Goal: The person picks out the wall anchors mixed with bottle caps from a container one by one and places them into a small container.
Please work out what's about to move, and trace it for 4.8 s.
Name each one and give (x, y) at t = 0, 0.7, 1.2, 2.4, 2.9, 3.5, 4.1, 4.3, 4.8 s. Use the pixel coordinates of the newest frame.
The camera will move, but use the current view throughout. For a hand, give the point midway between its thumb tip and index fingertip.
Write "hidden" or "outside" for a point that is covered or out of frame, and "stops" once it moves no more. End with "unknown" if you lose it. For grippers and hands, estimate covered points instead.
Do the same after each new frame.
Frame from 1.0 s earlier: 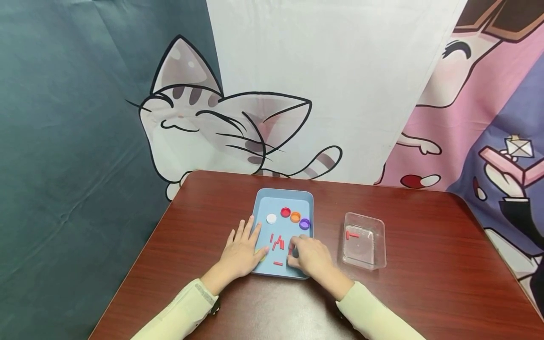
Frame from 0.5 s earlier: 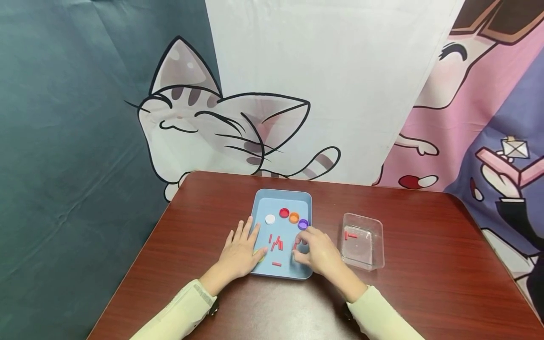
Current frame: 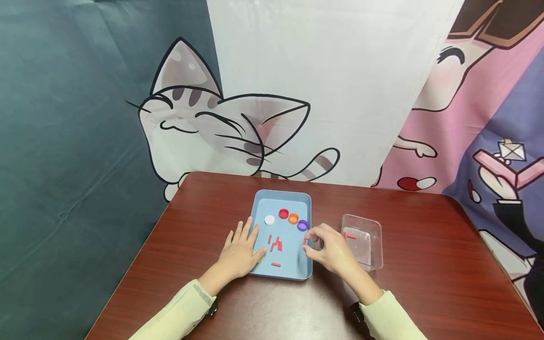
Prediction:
red wall anchor: (305, 242) (320, 239) (334, 241) (366, 234) (373, 230) (366, 240) stops
right hand: (306, 247) (321, 244) (334, 247) (367, 240) (375, 236) (377, 233) (367, 234) (360, 234) (345, 237)

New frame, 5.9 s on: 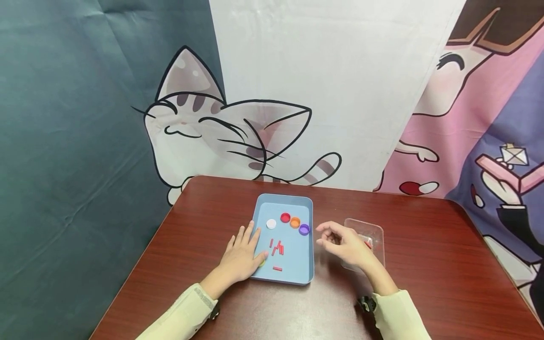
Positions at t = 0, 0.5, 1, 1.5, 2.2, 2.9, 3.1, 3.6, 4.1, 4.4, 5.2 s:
red wall anchor: (283, 250) (283, 250) (283, 250) (283, 250) (283, 250) (283, 250) (283, 249) (283, 249) (285, 246) (286, 245) (294, 242)
right hand: (318, 239) (305, 243) (295, 248) (288, 250) (282, 252) (280, 252) (280, 252) (283, 252) (285, 251) (286, 251) (294, 247)

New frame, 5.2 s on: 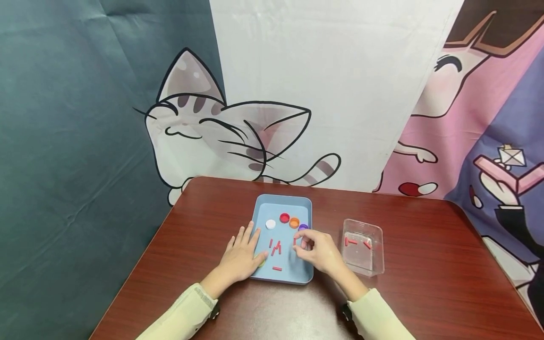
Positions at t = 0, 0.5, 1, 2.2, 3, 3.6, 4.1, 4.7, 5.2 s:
red wall anchor: (294, 242) (302, 240) (313, 238) (338, 238) (357, 241) (368, 242) (369, 241) (352, 255) (352, 255)
right hand: (294, 247) (302, 244) (313, 243) (339, 244) (359, 246) (368, 247) (372, 247) (366, 245) (345, 245)

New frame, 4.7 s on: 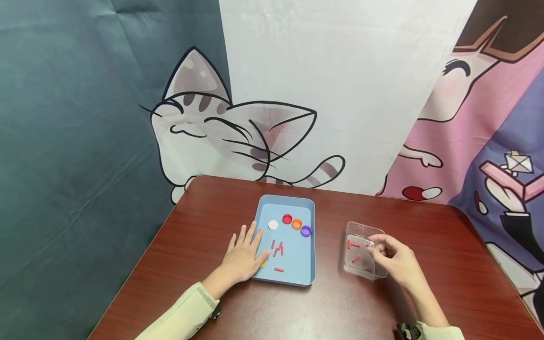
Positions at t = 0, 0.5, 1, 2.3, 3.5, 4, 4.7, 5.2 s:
right hand: (370, 248) (348, 247) (335, 247) (299, 249) (282, 254) stops

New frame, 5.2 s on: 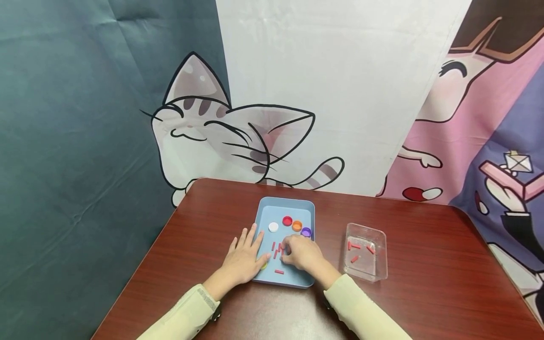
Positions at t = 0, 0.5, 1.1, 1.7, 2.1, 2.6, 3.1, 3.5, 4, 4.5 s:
red wall anchor: (283, 251) (284, 249) (292, 246) (297, 248) (306, 247) (314, 247) (325, 247) (335, 247) (347, 247) (356, 248)
right hand: (282, 257) (284, 255) (292, 251) (296, 254) (306, 252) (315, 252) (327, 252) (337, 252) (348, 252) (357, 253)

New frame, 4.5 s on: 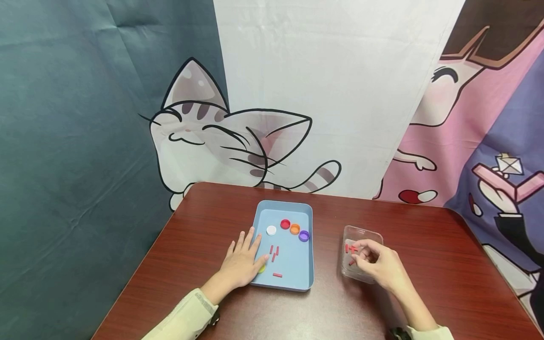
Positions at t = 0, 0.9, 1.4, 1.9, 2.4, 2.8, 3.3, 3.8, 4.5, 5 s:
red wall anchor: (354, 249) (365, 252) (370, 252) (373, 252) (360, 265) stops
right hand: (354, 255) (365, 258) (373, 257) (375, 257) (375, 255) (361, 255) (347, 254) (337, 254) (323, 252) (313, 252)

